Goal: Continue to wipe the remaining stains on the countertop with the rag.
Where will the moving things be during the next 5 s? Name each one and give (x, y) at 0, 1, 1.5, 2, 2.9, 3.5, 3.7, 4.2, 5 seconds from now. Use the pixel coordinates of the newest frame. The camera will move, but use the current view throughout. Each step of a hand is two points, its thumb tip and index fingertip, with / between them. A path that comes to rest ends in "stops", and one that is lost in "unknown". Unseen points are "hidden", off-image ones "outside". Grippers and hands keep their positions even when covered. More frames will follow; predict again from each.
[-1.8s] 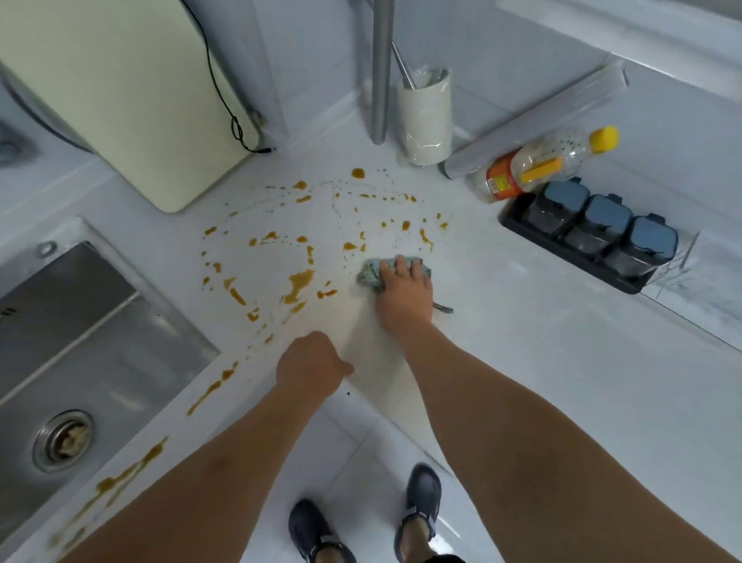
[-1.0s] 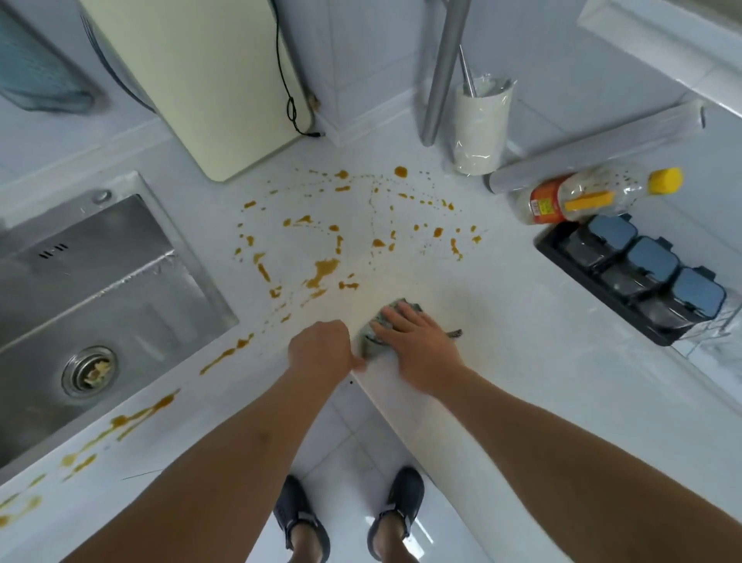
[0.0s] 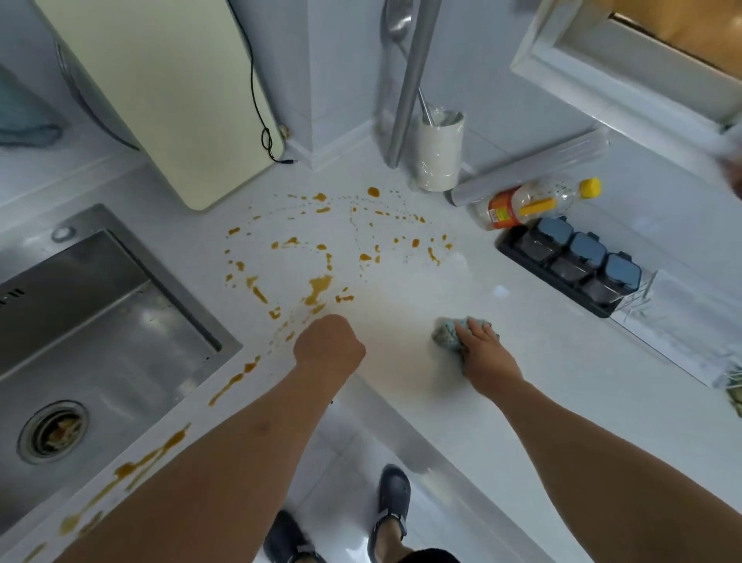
blue-grey cleaning rag: (459, 333) (424, 264) (403, 261) (390, 255) (455, 253) (419, 288) (446, 271) (392, 299) (394, 293)
left hand: (342, 345)/(342, 353) (387, 354)/(361, 342) (394, 357)/(361, 343) (392, 355)/(359, 340) (386, 354)/(371, 338) (396, 350)/(366, 339) (395, 352)/(363, 343) (295, 352)/(269, 345) (257, 399)/(234, 375)
right hand: (467, 356)/(458, 323) (437, 272)/(422, 256) (411, 290)/(401, 252) (394, 281)/(391, 248) (465, 277)/(452, 244) (428, 308)/(410, 279) (445, 280)/(449, 267) (397, 309)/(390, 285) (396, 310)/(396, 286)

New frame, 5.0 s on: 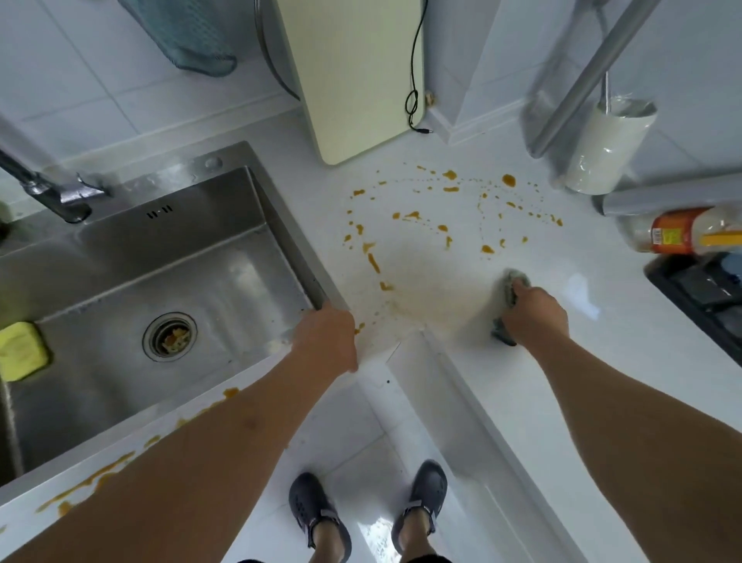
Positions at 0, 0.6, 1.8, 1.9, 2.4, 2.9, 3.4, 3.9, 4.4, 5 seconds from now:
blue-grey cleaning rag: (512, 297) (484, 302) (400, 298) (400, 299) (442, 300) (432, 296) (393, 305) (262, 374) (249, 383) (196, 418)
left hand: (353, 366)/(335, 336) (358, 365)/(339, 335) (361, 367)/(341, 341) (361, 368)/(342, 340) (355, 366)/(336, 338) (297, 375)/(263, 346) (207, 459)/(168, 419) (117, 532)/(80, 490) outside outside/(36, 562)
right hand: (512, 317)/(516, 290) (474, 335)/(481, 291) (368, 322)/(370, 294) (371, 327)/(371, 299) (413, 322)/(412, 294) (408, 322)/(403, 294) (377, 339)/(368, 308) (246, 420)/(244, 390) (220, 425)/(223, 390) (189, 465)/(166, 433)

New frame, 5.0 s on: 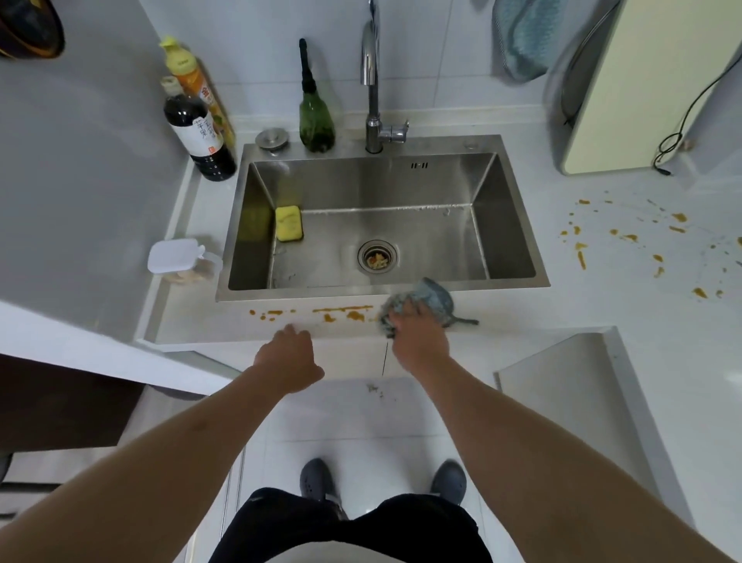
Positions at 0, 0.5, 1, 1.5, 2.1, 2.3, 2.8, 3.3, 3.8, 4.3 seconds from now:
blue-grey cleaning rag: (420, 305) (433, 306) (525, 302) (388, 313) (389, 300) (328, 302) (376, 306) (369, 310) (270, 288) (379, 305)
left hand: (322, 367)/(307, 339) (310, 371)/(305, 340) (310, 362)/(306, 351) (309, 362)/(307, 348) (242, 348)/(236, 328) (210, 363)/(209, 336) (216, 368)/(210, 334) (225, 376)/(211, 334) (216, 370)/(210, 330) (204, 369)/(212, 322)
right hand: (405, 333)/(394, 306) (418, 342)/(405, 309) (549, 291)/(530, 278) (390, 341)/(379, 311) (369, 322)/(384, 296) (330, 318)/(332, 287) (362, 309)/(370, 305) (361, 320)/(359, 307) (262, 290)/(270, 289) (374, 316)/(371, 294)

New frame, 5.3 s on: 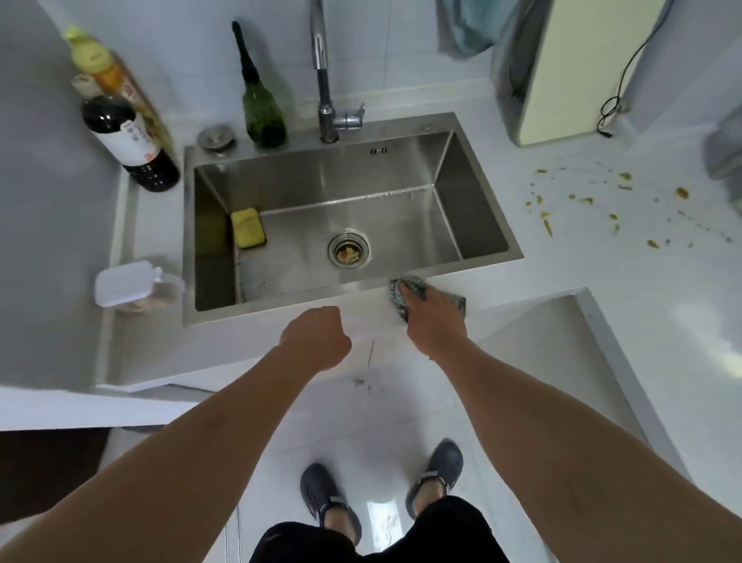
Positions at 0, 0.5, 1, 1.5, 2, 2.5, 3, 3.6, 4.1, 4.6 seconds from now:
blue-grey cleaning rag: (420, 298) (529, 271) (654, 278) (618, 267) outside (677, 277) outside outside (664, 251) (632, 250)
left hand: (331, 332)/(333, 313) (452, 303)/(450, 280) (558, 289)/(545, 269) (561, 266)/(550, 263) (578, 277)/(567, 282) (579, 263)/(565, 263) (626, 276)/(589, 272) (624, 282)/(600, 270) (625, 282)/(590, 270) (635, 282)/(593, 275)
right hand: (416, 315)/(404, 282) (526, 285)/(509, 259) (646, 289)/(640, 260) (607, 281)/(613, 254) outside (667, 295)/(664, 269) (740, 254)/(737, 237) (725, 249)/(735, 237) (651, 267)/(641, 248) (622, 279)/(611, 258)

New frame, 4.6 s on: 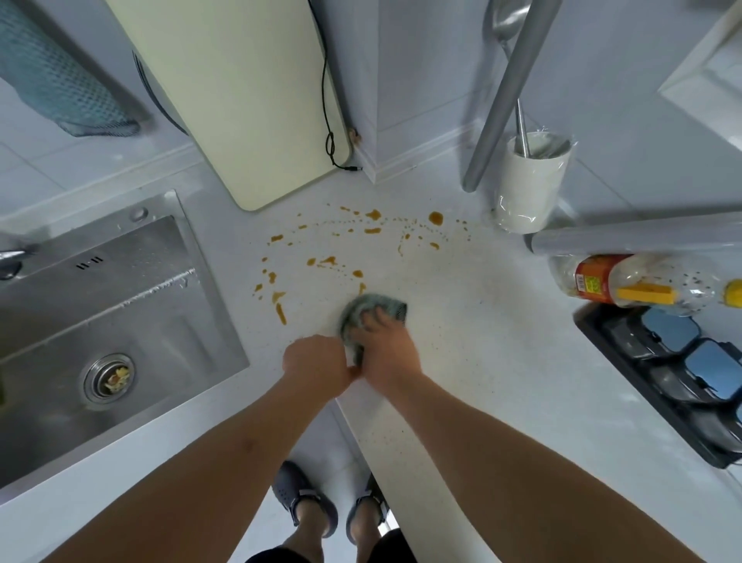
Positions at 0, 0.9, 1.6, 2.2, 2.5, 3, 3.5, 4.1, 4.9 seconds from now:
blue-grey cleaning rag: (369, 318) (423, 294) (374, 311) (338, 326) (391, 261) (416, 290) (342, 325) (275, 327) (353, 300)
left hand: (367, 364)/(329, 364) (342, 398)/(318, 377) (301, 360)/(281, 338) (272, 383)/(239, 334) (272, 383)/(237, 338) (274, 382)/(247, 348) (274, 381)/(246, 345) (243, 337)/(229, 312) (240, 351)/(222, 319)
right hand: (359, 360)/(351, 332) (427, 308)/(423, 295) (386, 333)/(373, 314) (352, 353)/(339, 328) (394, 281)/(397, 265) (418, 314)/(423, 292) (357, 345)/(350, 324) (270, 360)/(264, 335) (353, 324)/(355, 314)

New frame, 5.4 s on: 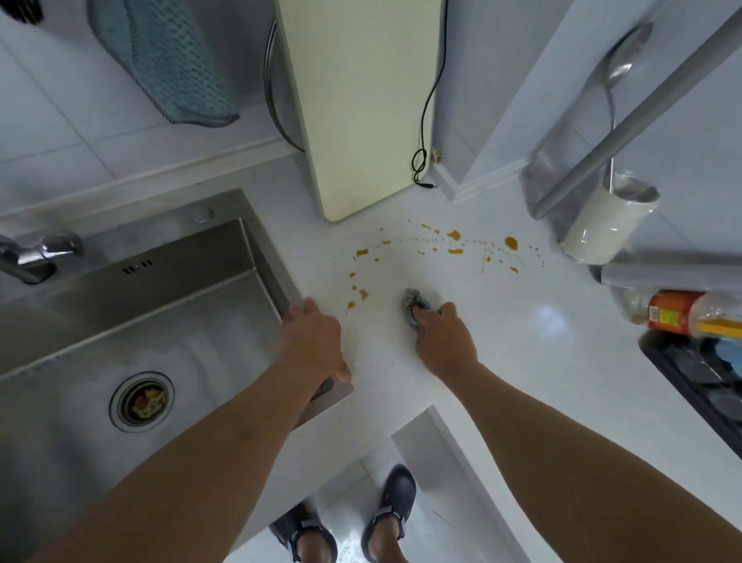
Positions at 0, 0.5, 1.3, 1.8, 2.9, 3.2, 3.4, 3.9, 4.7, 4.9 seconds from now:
blue-grey cleaning rag: (415, 308) (368, 298) (409, 281) (386, 287) (350, 289) (423, 272) (342, 281) (386, 287) (554, 274) (540, 238)
left hand: (350, 379)/(320, 330) (361, 361)/(329, 329) (332, 339)/(324, 304) (325, 342)/(319, 308) (333, 337)/(318, 304) (334, 338)/(319, 306) (336, 335)/(321, 308) (336, 339)/(315, 307) (431, 326)/(376, 289) (431, 328)/(383, 295)
right hand: (428, 330)/(415, 310) (378, 323)/(368, 299) (410, 307)/(408, 292) (383, 311)/(381, 295) (356, 315)/(347, 287) (422, 299)/(419, 274) (342, 302)/(333, 285) (385, 315)/(385, 284) (550, 299)/(548, 280) (530, 259)/(539, 240)

